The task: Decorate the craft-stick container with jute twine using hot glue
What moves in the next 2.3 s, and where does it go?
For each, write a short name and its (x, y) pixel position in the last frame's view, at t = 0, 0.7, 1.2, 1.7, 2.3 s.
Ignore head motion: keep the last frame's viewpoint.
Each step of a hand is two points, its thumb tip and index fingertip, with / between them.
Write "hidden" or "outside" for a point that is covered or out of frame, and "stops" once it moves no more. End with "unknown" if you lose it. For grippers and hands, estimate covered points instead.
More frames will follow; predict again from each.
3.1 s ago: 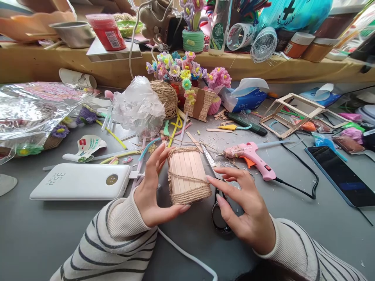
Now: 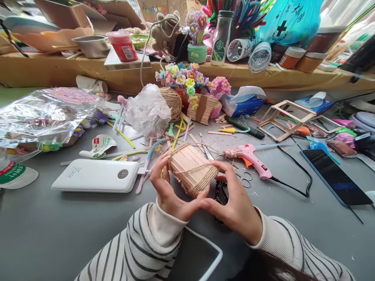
craft-stick container wrapped with jute twine: (192, 169) (185, 176) (188, 179) (190, 176) (193, 177)
left hand: (204, 190)/(168, 159) (183, 213)/(155, 183) (164, 210)/(162, 192) (193, 189)/(203, 159) (191, 187)/(203, 158)
right hand: (200, 203)/(211, 164) (204, 185)/(200, 158) (210, 177)/(201, 154) (229, 168)/(221, 155) (245, 158)/(249, 157)

